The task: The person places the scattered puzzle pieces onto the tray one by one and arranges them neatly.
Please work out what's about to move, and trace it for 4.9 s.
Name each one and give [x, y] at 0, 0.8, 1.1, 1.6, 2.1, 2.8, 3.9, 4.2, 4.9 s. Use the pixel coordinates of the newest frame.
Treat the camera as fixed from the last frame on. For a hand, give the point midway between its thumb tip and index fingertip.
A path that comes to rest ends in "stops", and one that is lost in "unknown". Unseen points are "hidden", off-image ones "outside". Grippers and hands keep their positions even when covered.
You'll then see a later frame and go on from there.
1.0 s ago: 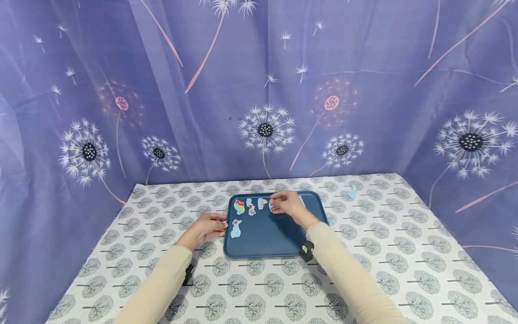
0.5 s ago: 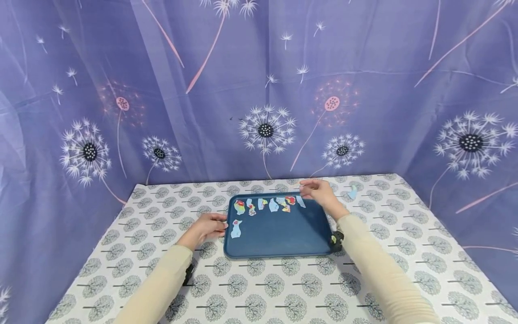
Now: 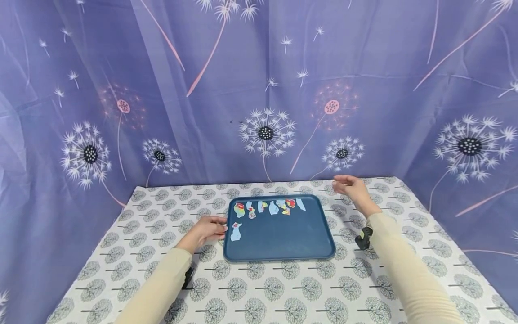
light blue puzzle piece with yellow-green edge: hidden hidden [352, 193] [352, 194] [350, 194] [346, 191] [336, 185] [331, 188] [312, 197]
right hand: [337, 181] [358, 191] [357, 193] [357, 194] [355, 194] [353, 194] [344, 184] [337, 187] [317, 196]

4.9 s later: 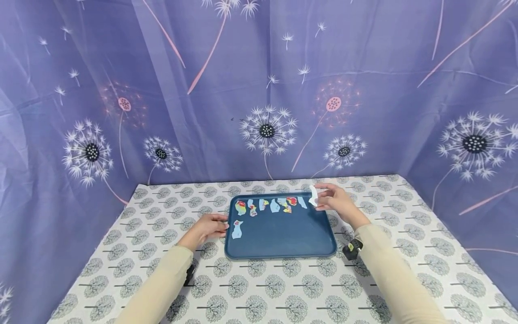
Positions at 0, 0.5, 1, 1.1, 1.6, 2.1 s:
light blue puzzle piece with yellow-green edge: [313, 195] [296, 202] [272, 210] [267, 212] [256, 221] [253, 228]
right hand: [318, 194] [301, 200] [276, 208] [272, 210] [259, 220] [257, 224]

